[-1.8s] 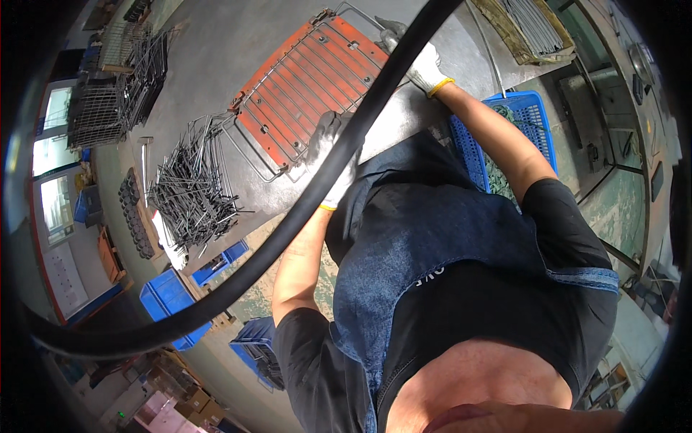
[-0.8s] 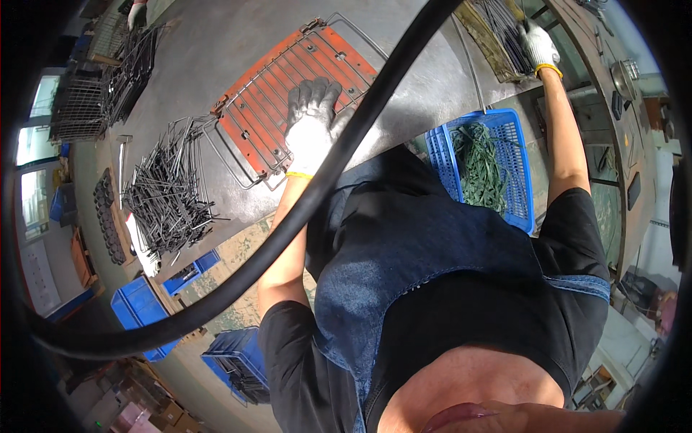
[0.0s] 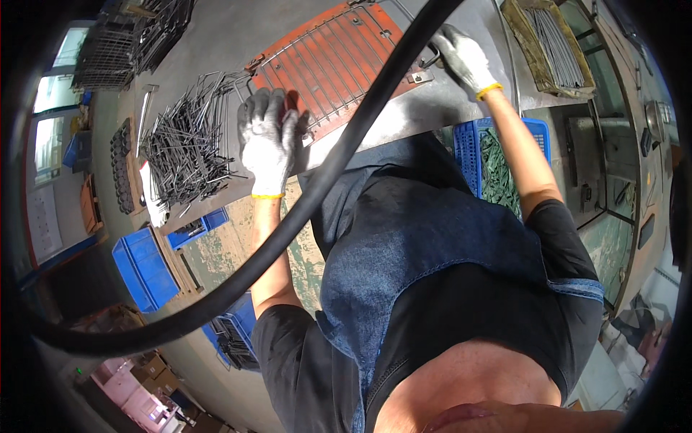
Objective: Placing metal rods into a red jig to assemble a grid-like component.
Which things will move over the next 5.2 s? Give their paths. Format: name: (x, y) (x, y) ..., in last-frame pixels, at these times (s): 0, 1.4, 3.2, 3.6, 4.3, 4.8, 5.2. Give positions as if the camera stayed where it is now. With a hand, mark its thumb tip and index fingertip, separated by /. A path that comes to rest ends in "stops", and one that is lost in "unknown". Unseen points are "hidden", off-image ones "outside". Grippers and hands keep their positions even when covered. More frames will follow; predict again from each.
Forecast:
left hand: (295, 115)/(280, 94) (158, 127)/(168, 117) (389, 48)/(375, 34) (175, 130)/(177, 148) (158, 131)/(166, 126) (277, 89)/(292, 90) (299, 84)/(290, 73)
right hand: (434, 34)/(436, 27) (425, 44)/(430, 24) (420, 70)/(425, 48) (429, 65)/(431, 48) (461, 54)/(463, 40) (311, 114)/(304, 106) (314, 132)/(304, 119)

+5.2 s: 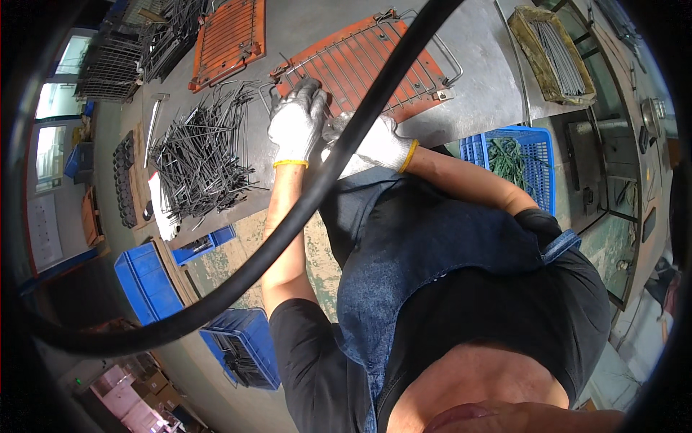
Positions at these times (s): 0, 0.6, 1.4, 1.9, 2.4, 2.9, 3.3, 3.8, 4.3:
red jig with wire grid: (362, 74) (361, 74) (357, 74) (356, 73) (354, 71) (372, 60) (378, 31) hidden hidden
left hand: (324, 94)/(314, 84) (324, 97)/(315, 84) (323, 99)/(315, 83) (321, 100)/(316, 83) (316, 100)/(312, 86) (282, 120)/(258, 117) (346, 113)/(363, 122) (555, 159)/(550, 168) (606, 283)/(597, 271)
right hand: (338, 143)/(327, 130) (335, 150)/(332, 139) (328, 155)/(325, 141) (330, 154)/(323, 144) (320, 153)/(313, 147) (449, 95)/(436, 86) (476, 111)/(468, 102) (461, 109)/(457, 101) (472, 111)/(468, 101)

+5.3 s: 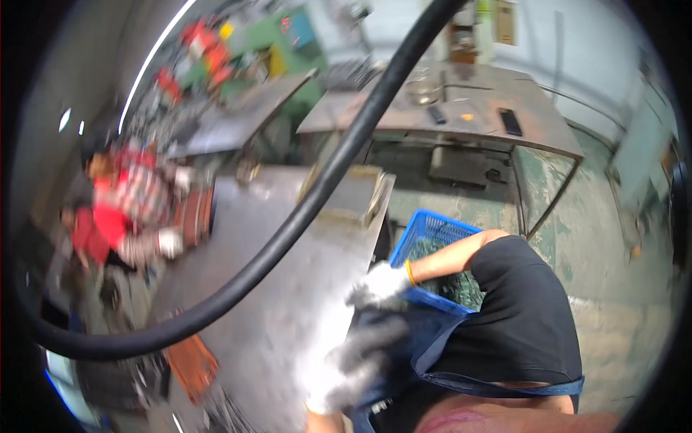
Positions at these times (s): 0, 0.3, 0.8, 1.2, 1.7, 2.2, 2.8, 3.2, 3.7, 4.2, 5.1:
red jig with wire grid: (190, 363) (190, 363) (186, 345) (201, 325) (246, 306) (267, 324) (269, 325) (266, 329) (259, 320) (259, 324) (291, 330)
bundle of green strips: hidden hidden hidden (91, 250) (91, 250) (91, 250) (177, 254) (223, 250) (483, 185) (463, 266) hidden
left hand: (384, 354)/(392, 330) (262, 317)/(268, 309) (191, 371)/(193, 361) (211, 344)/(214, 337) (246, 347)/(254, 352) (259, 374)/(264, 363) (256, 369)/(261, 358) (256, 378)/(260, 367) (255, 372)/(254, 364) (261, 378)/(252, 370) (253, 373)/(261, 371)
right hand: (368, 301)/(356, 298) (335, 273)/(324, 269) (338, 276)/(332, 276) (340, 279)/(330, 278) (333, 273)/(326, 270) (299, 259)/(296, 254) (168, 243)/(167, 246) (231, 253)/(223, 251) (494, 191)/(488, 182) (491, 227)/(499, 220) (367, 278)/(364, 280)

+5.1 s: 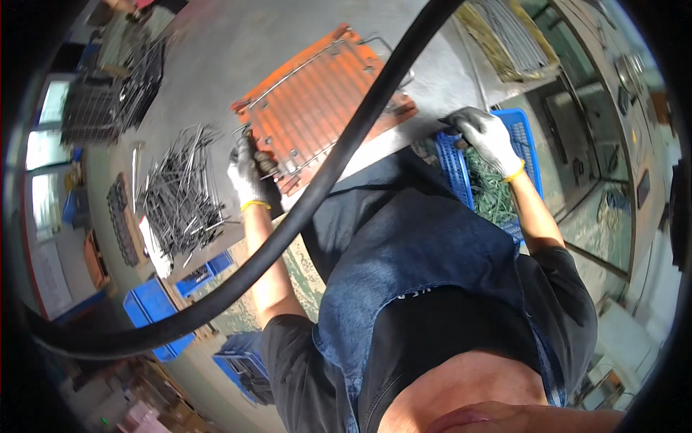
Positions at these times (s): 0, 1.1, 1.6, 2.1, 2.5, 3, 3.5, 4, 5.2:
bunch of straight metal rods: hidden hidden hidden (505, 17) (505, 15) (500, 14) (520, 12) (510, 12) (349, 104)
left hand: (245, 139)/(255, 140) (283, 145)/(272, 134) (276, 149)/(266, 140) (282, 140)/(273, 133) (297, 147)/(287, 135) (365, 143)/(358, 115) (364, 132)/(357, 106) (362, 134)/(356, 106) (364, 121)/(363, 113)
right hand: (460, 123)/(451, 121) (501, 36)/(512, 36) (503, 24)/(504, 25) (507, 23)/(509, 26) (507, 26)/(511, 31) (506, 25)/(510, 27) (515, 25)/(508, 19) (510, 27)/(513, 30) (370, 130)/(360, 115)

